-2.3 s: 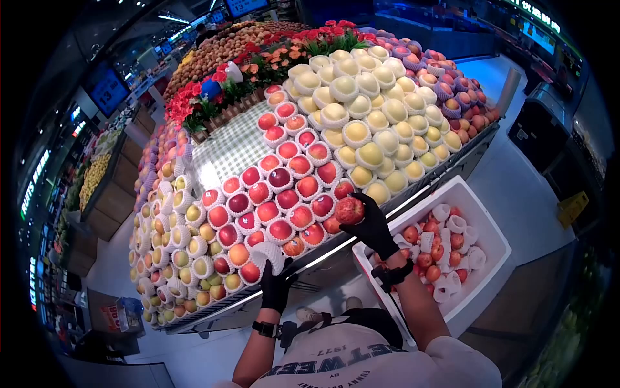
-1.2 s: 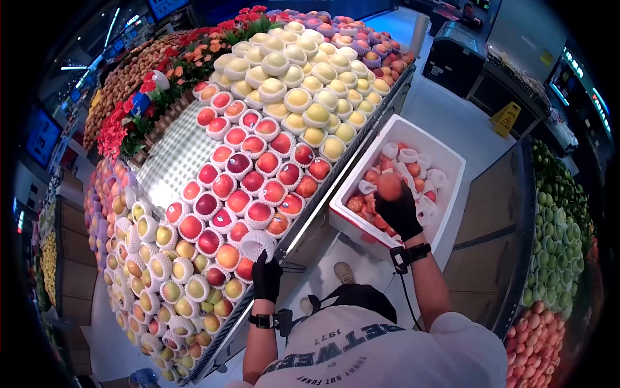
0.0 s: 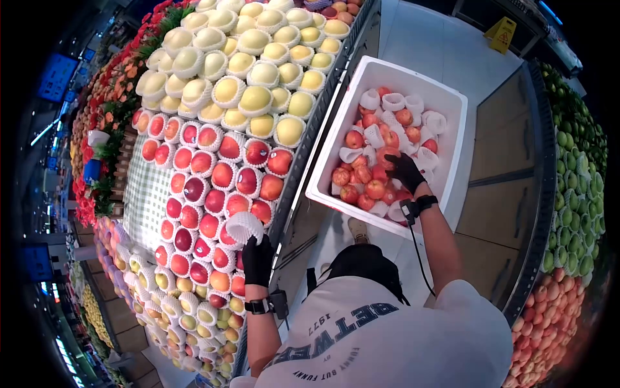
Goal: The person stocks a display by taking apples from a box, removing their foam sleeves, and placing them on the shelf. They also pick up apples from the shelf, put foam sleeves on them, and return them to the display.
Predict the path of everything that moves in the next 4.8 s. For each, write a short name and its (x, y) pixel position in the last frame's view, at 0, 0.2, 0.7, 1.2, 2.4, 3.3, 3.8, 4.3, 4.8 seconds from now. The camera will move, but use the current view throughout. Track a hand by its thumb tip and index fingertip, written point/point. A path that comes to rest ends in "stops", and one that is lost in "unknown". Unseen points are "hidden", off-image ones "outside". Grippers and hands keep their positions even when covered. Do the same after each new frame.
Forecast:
red apple: (388, 158) (363, 151) (343, 161) (345, 165) (345, 165) (345, 165) hidden hidden hidden
white foam sleeve: (244, 227) (248, 221) (268, 211) (310, 202) (384, 86) hidden hidden hidden hidden
left hand: (253, 237)/(259, 229) (256, 230)/(263, 225) (276, 219)/(280, 220) (314, 214)/(312, 210) (290, 223)/(296, 215) (242, 282)/(248, 285) (221, 321)/(228, 331) (218, 345)/(227, 350) (207, 339)/(214, 344)
right hand: (384, 168)/(386, 153) (357, 152)/(365, 145) (340, 162)/(349, 148) (320, 208)/(311, 194) (381, 87)/(396, 81) (387, 145)/(385, 141) (344, 187)/(335, 186) (251, 216)/(254, 214) (182, 185)/(185, 179)

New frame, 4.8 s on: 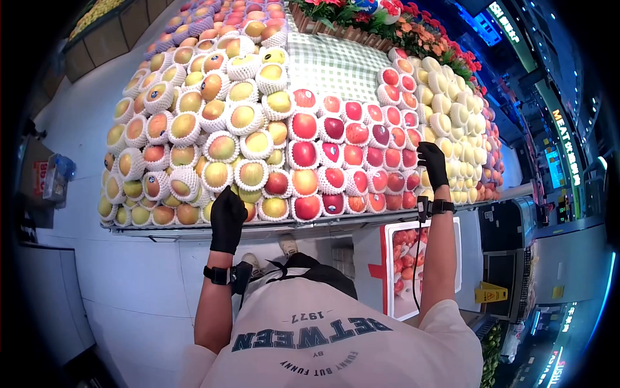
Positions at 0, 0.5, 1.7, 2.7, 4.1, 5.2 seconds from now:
red apple: (399, 53) (399, 53) (391, 53) (404, 47) (300, 207) (314, 230)
white foam sleeve: (397, 55) (397, 55) (389, 54) (398, 47) (295, 198) (317, 215)
left hand: (228, 189)/(229, 204) (252, 164)/(254, 172) (252, 171)/(260, 176) (255, 172)/(261, 180) (281, 205)/(284, 191) (306, 228)/(310, 220)
right hand: (422, 146)/(419, 144) (418, 79)/(420, 79) (387, 53)/(395, 48) (396, 53)/(408, 43) (278, 221)/(313, 187) (303, 249)/(326, 210)

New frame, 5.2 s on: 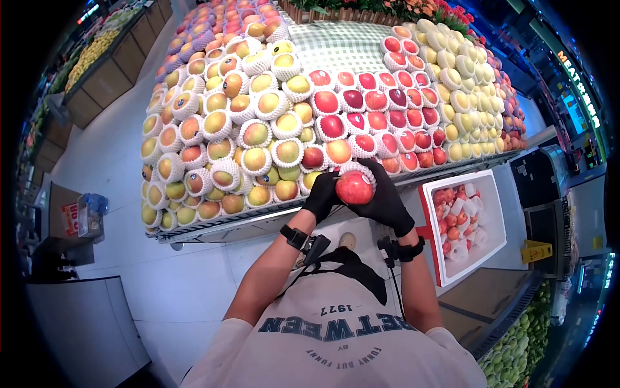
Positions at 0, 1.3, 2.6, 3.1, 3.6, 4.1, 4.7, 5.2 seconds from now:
red apple: (355, 187) (453, 159) (489, 249) (472, 252) (443, 244) stops
white foam sleeve: (355, 173) (427, 143) (427, 167) (422, 157) (434, 162) (438, 174) (447, 202) (481, 219)
left hand: (348, 189)/(350, 182) (422, 140)/(422, 144) (422, 176)/(418, 179) (416, 181)/(419, 178) (425, 180)/(429, 179) (434, 180)/(431, 177) (441, 206)/(437, 202) (447, 193)/(445, 190)
right hand: (348, 202)/(362, 162) (449, 165)/(457, 155) (493, 252)/(488, 249) (476, 248)/(472, 255) (445, 235)/(445, 241) (452, 234)/(454, 238) (450, 202)/(446, 199) (484, 222)/(482, 222)

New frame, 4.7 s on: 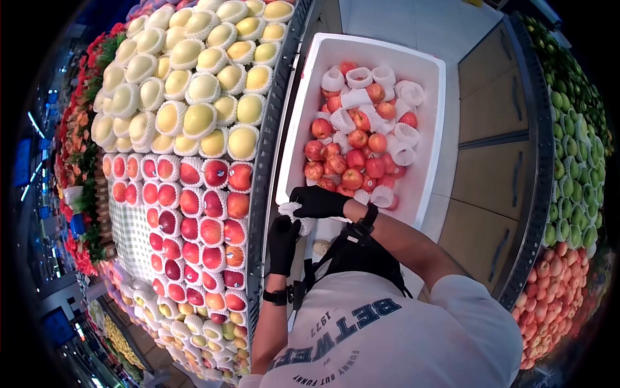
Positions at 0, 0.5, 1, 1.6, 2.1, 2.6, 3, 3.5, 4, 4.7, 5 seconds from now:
white foam sleeve: (294, 215) (371, 114) (341, 82) hidden hidden hidden hidden hidden hidden hidden hidden
red-yellow apple: (119, 191) (119, 191) (119, 191) (119, 191) (119, 191) (119, 191) (119, 191) (119, 191) (113, 206) (166, 299) (179, 318)
white foam sleeve: (119, 193) (119, 193) (119, 193) (119, 193) (119, 193) (119, 193) (119, 193) (119, 193) (114, 209) (166, 301) (176, 319)
left hand: (297, 223)/(293, 220) (275, 227)/(274, 218) (270, 235)/(268, 227) (250, 258)/(249, 252) (215, 298)/(217, 292) (202, 321)/(208, 320) (197, 322)/(203, 322) (190, 316)/(197, 314) (189, 320)/(194, 317) (180, 327)/(172, 315) (187, 327)/(180, 318)
right hand: (296, 214)/(295, 203) (379, 110)/(380, 107) (357, 99)/(353, 96) (347, 135)/(342, 131) (311, 178)/(306, 177) (213, 215)/(212, 212) (143, 209)/(135, 195) (127, 205)/(113, 190) (120, 214)/(105, 205) (174, 312)/(154, 292) (187, 330)/(163, 311)

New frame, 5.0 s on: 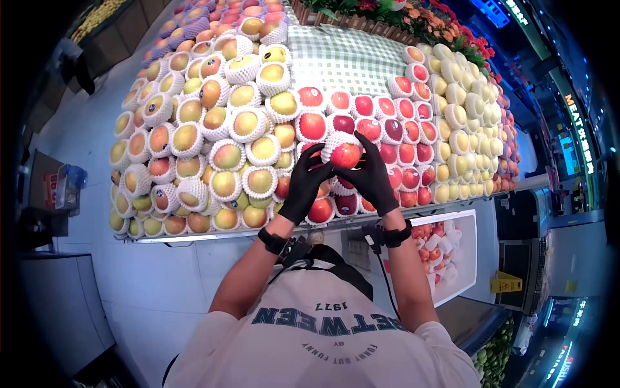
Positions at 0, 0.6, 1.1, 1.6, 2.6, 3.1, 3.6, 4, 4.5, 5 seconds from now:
red-yellow apple: (345, 155) (324, 169) (341, 166) (343, 173) (425, 207) (450, 261) (440, 286) (430, 269) (415, 258) (415, 258)
white foam sleeve: (338, 146) (318, 154) (331, 152) (325, 157) (342, 173) (417, 207) (424, 241) (421, 242) (414, 240) (408, 238)
left hand: (330, 165)/(324, 147) (303, 170)/(304, 164) (320, 176)/(318, 166) (326, 185)/(323, 175) (345, 196)/(349, 188) (412, 211)/(407, 212) (424, 237)/(417, 234) (412, 236)/(407, 228) (409, 239)/(405, 233) (406, 238)/(402, 236)
right hand: (336, 169)/(358, 132) (310, 185)/(335, 147) (328, 182)/(356, 156) (334, 188)/(362, 161) (445, 218)/(433, 209) (451, 266)/(464, 262) (456, 289)/(453, 285) (450, 269)/(447, 267) (402, 242)/(410, 230) (401, 244)/(406, 234)

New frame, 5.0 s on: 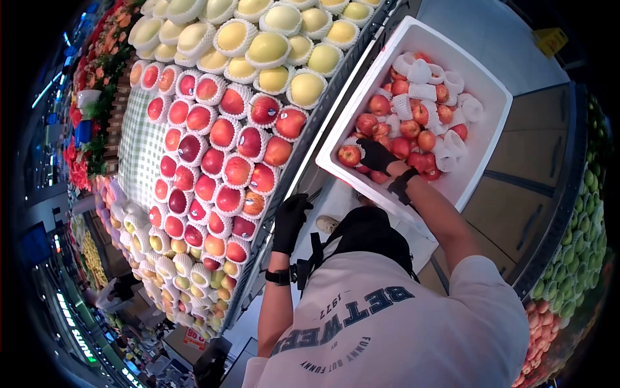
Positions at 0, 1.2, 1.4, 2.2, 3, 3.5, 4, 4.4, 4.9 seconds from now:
red-orange apple: (155, 108) (155, 108) (155, 108) (155, 108) (156, 118) (148, 168) (185, 249) (196, 269) (200, 291)
white foam sleeve: (158, 110) (158, 110) (158, 110) (158, 110) (157, 123) (149, 173) (185, 251) (194, 270) (199, 275)
left hand: (305, 202)/(307, 198) (224, 271)/(226, 270) (208, 284)/(221, 290) (192, 276)/(202, 280) (184, 262)/(195, 266) (185, 269)/(191, 263) (191, 273)/(188, 255) (199, 283)/(193, 268) (202, 288)/(204, 276)
right hand: (359, 160)/(357, 142) (330, 188)/(331, 187) (291, 205)/(295, 205) (176, 158)/(165, 127) (159, 122)/(147, 118) (157, 186)/(137, 166) (196, 262)/(172, 243) (206, 280)/(186, 267) (208, 301)/(190, 289)

